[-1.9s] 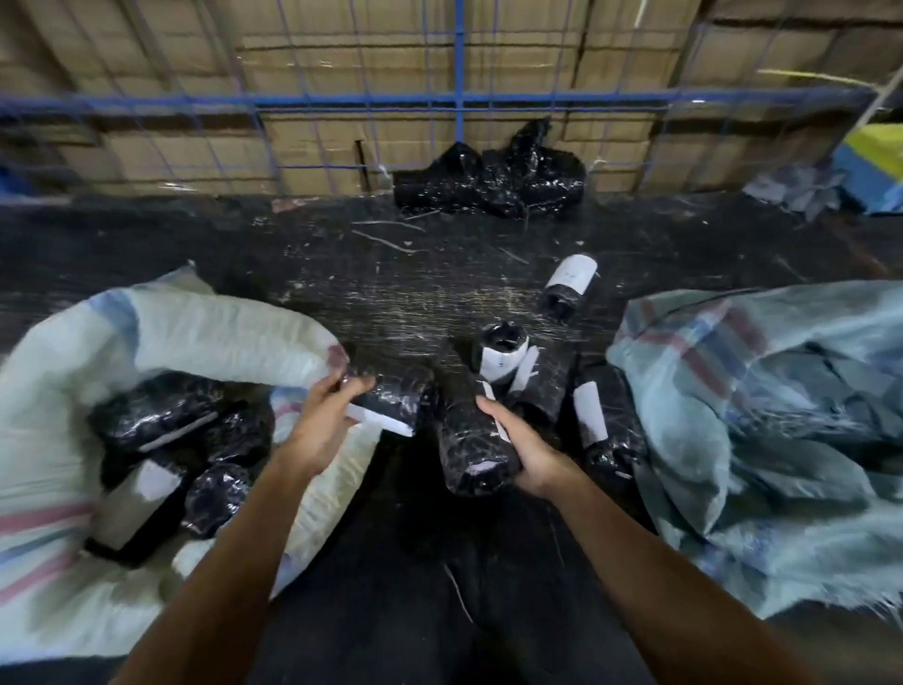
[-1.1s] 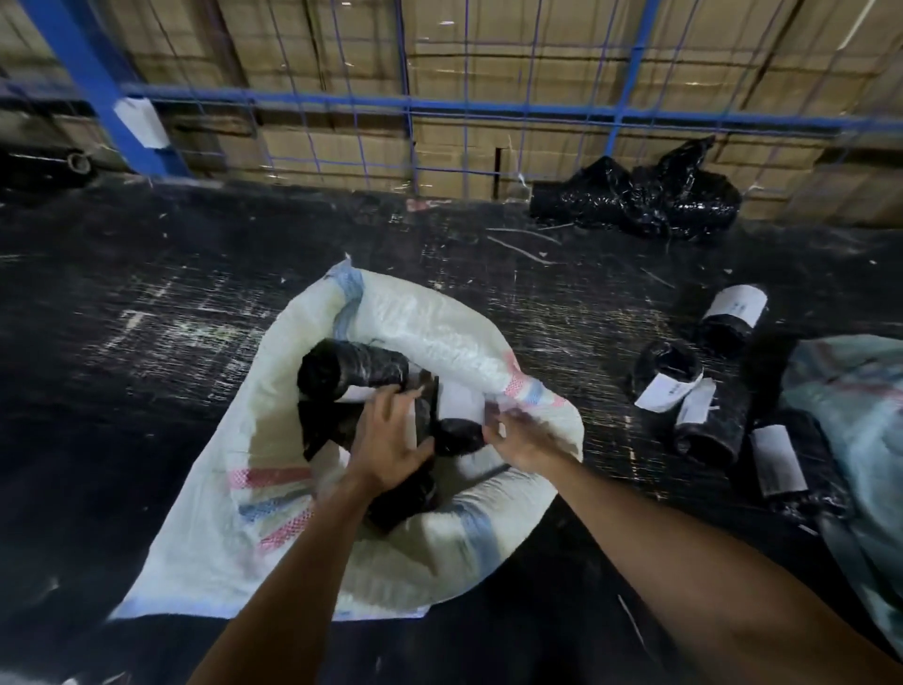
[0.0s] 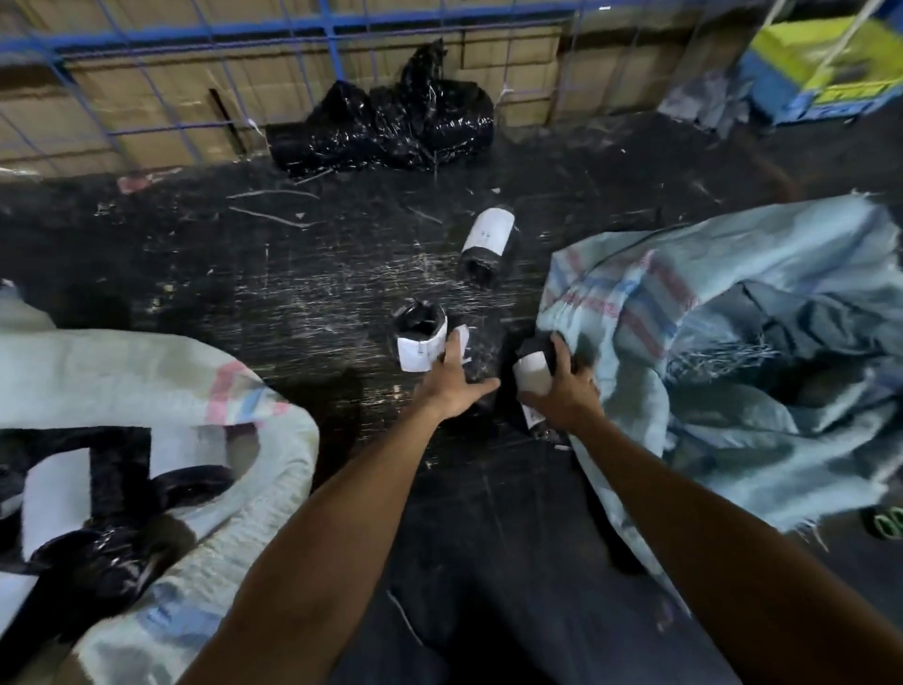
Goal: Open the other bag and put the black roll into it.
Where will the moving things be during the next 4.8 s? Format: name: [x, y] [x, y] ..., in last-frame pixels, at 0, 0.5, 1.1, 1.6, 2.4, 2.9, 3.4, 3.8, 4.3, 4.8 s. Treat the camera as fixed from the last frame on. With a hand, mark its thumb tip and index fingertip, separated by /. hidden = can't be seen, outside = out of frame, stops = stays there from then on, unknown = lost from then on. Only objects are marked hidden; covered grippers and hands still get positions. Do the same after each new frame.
black wrapped roll with white label: [478, 360] [420, 402] [19, 480] outside [26, 469] [26, 469] [26, 469] [26, 469] [26, 469] hidden
black wrapped roll with white label: [540, 381] [520, 378] [157, 514] [138, 491] [248, 467] [248, 467] [248, 467] [248, 467] [248, 467] hidden
black wrapped roll with white label: [419, 335] [419, 335] [419, 335] [419, 335] [419, 335] [419, 335] [427, 324] [419, 316] [218, 395] [84, 488]
black wrapped roll with white label: [485, 244] [485, 244] [485, 244] [485, 244] [485, 244] [485, 244] [485, 245] [458, 258] [312, 329] [164, 449]
white woven sack with pink and blue stripes: [134, 501] [134, 501] [134, 501] [134, 501] [100, 535] [147, 499] [163, 489] stops
left hand: [500, 384]/[458, 333] [421, 428]/[396, 366] outside outside [144, 425]/[129, 391] [314, 390]/[318, 384] [446, 341]/[433, 297] [436, 310]/[418, 288] [190, 363]/[220, 355] [65, 426]/[49, 392]
right hand: [519, 397]/[558, 338] [509, 361]/[557, 331] [121, 477]/[140, 486] [106, 547]/[166, 440] [302, 455]/[306, 417] [364, 404]/[352, 386] [481, 238]/[513, 256] [448, 252]/[470, 263] [318, 337]/[314, 337] [107, 465]/[192, 422]

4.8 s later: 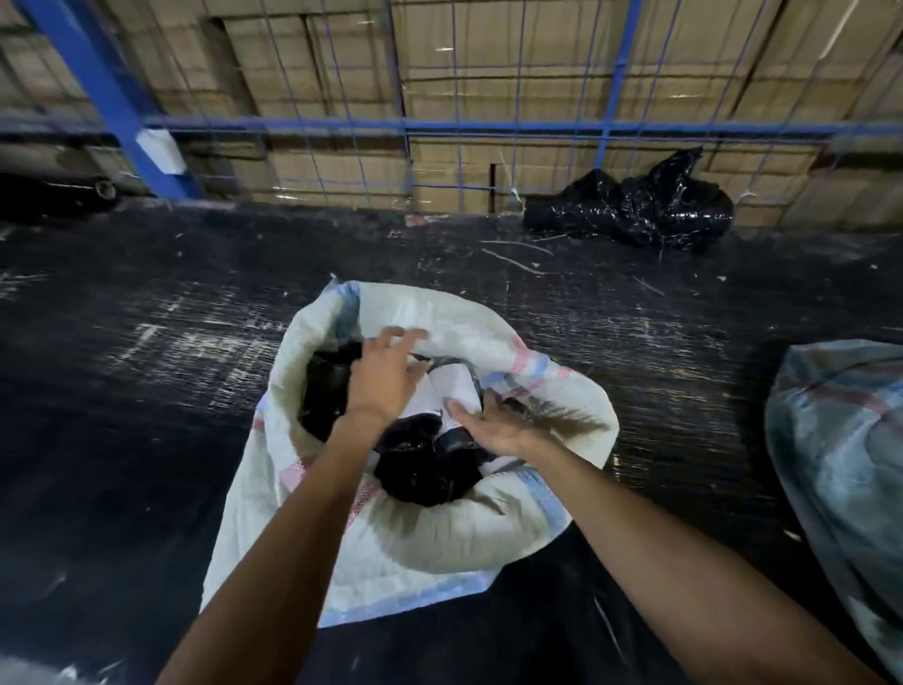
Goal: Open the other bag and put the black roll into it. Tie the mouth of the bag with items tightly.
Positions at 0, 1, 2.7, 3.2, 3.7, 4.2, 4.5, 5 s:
white woven sack with pink and blue stripes: [402, 459] [432, 424] [517, 431] [491, 410] [503, 402] [494, 391] [485, 393] [474, 380]
left hand: [430, 364]/[423, 339] [471, 400]/[493, 371] unknown
right hand: [449, 398]/[479, 392] [560, 317]/[567, 311] [667, 262]/[639, 281] [780, 264]/[785, 253] [741, 22]/outside [559, 320]/[546, 312] [552, 252]/[556, 249] [577, 229]/[564, 242]

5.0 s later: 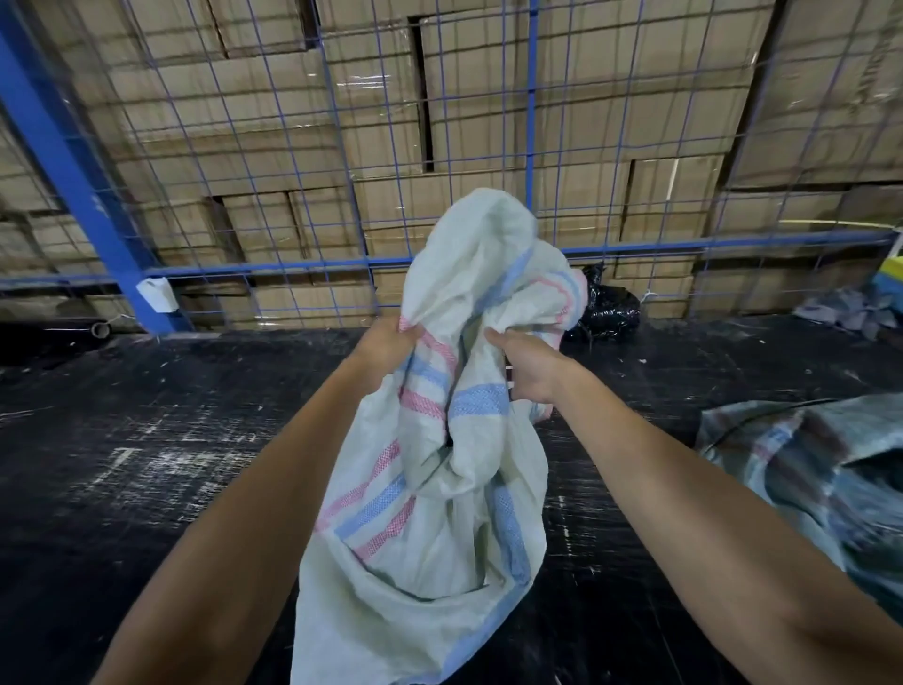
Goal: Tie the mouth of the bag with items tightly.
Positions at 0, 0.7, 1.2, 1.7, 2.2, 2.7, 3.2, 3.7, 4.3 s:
white woven sack with pink and blue stripes: [430, 466] [427, 472] [431, 467] [437, 485] [436, 460] [440, 467] [420, 383] [431, 371] [436, 380]
left hand: [422, 326]/[424, 335] [353, 264]/[368, 279] [405, 258]/[404, 255] [345, 309]/[325, 307] [348, 279]/[350, 272] [333, 310]/[338, 306] [368, 60]/[366, 55] [430, 95]/[463, 38] [467, 110]/[475, 84]
right hand: [478, 330]/[474, 340] [522, 254]/[520, 256] [464, 318]/[466, 279] [512, 320]/[539, 325] [545, 229]/[536, 238] [568, 303]/[575, 284] [457, 50]/[478, 67] [463, 78]/[462, 79] [512, 86]/[495, 98]

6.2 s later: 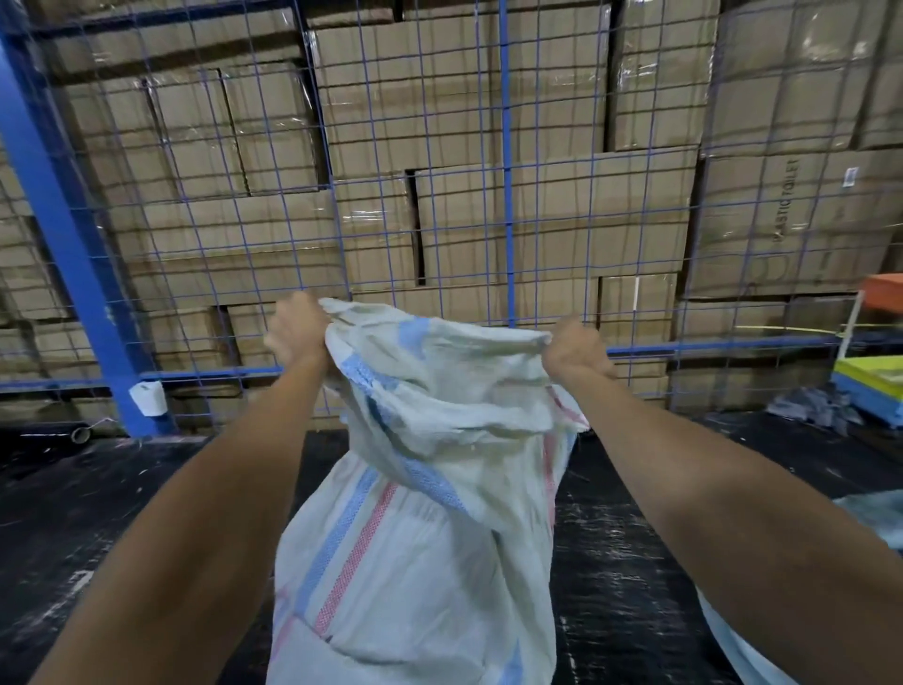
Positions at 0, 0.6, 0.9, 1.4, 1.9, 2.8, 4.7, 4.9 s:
white woven sack with pink and blue stripes: [437, 508] [424, 469] [431, 475] [427, 484] [441, 481] [433, 503] [520, 519] [492, 513]
left hand: [312, 313]/[314, 316] [376, 239]/[387, 213] [433, 223]/[449, 256] [395, 252]/[397, 245] [341, 255]/[344, 257] [483, 321]/[484, 326] [504, 381]/[511, 365] [496, 375]/[511, 367]
right hand: [556, 348]/[561, 341] [464, 262]/[486, 262] [447, 214]/[444, 193] [395, 318]/[431, 341] [525, 268]/[506, 273] [567, 253]/[507, 266] [523, 265]/[521, 276] [536, 231]/[512, 260]

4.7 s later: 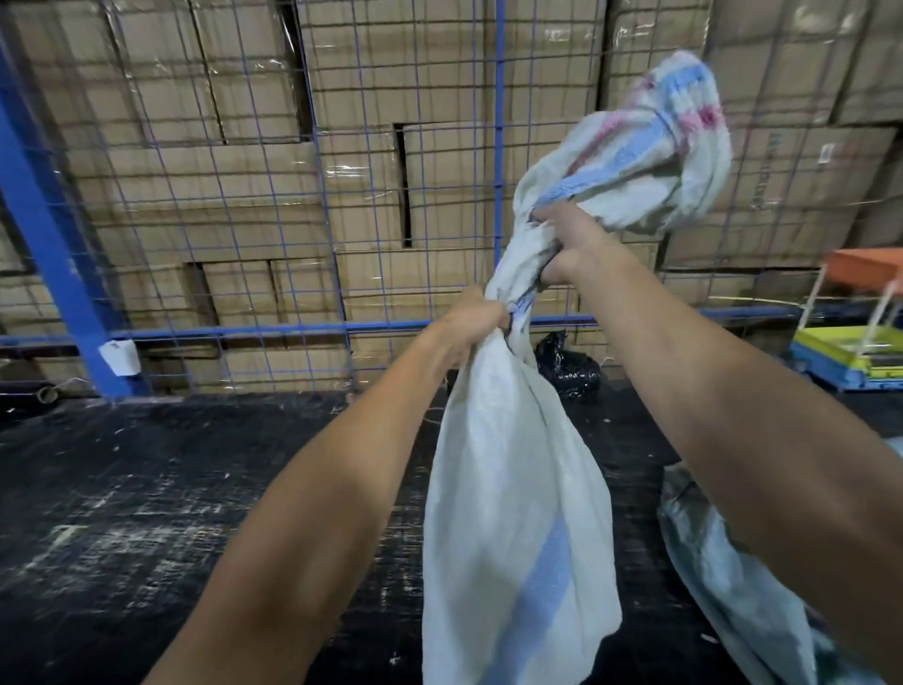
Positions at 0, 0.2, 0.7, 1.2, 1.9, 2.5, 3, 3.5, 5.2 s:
white woven sack with pink and blue stripes: [515, 459] [490, 452] [534, 477] [573, 543] [732, 584] [809, 574] [782, 590] [773, 580] hidden
blue-grey woven sack: [755, 593] [755, 593] [755, 593] [755, 593] [755, 593] outside outside stops
left hand: [504, 330]/[509, 316] [497, 322]/[510, 317] [580, 345]/[565, 347] [634, 424]/[616, 425] [843, 533]/[830, 536] outside outside/[872, 590] outside/[873, 587] unknown
right hand: [525, 216]/[522, 228] [542, 180]/[514, 211] [556, 220]/[541, 241] [602, 314]/[601, 339] [806, 460]/[806, 435] outside/[876, 606] outside outside unknown

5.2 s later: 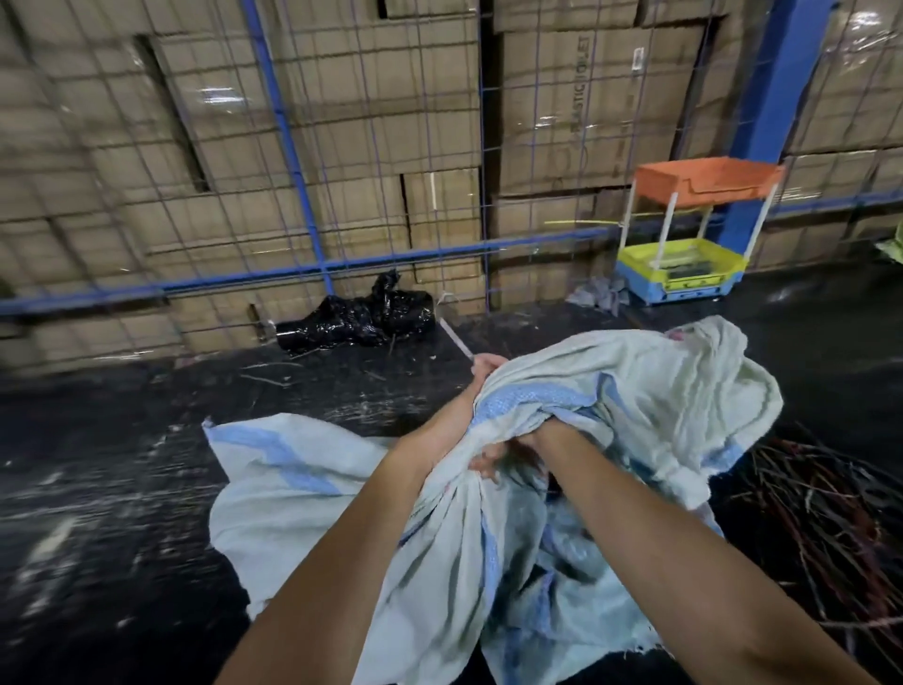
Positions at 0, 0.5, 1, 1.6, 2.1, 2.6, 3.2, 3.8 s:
white woven sack with pink and blue stripes: hidden [443, 514] [451, 523] [433, 510] [422, 507] [430, 513] [429, 514] [419, 519]
thin dark tying strap: hidden hidden hidden [507, 389] [493, 391] [472, 412] [474, 419] [494, 417]

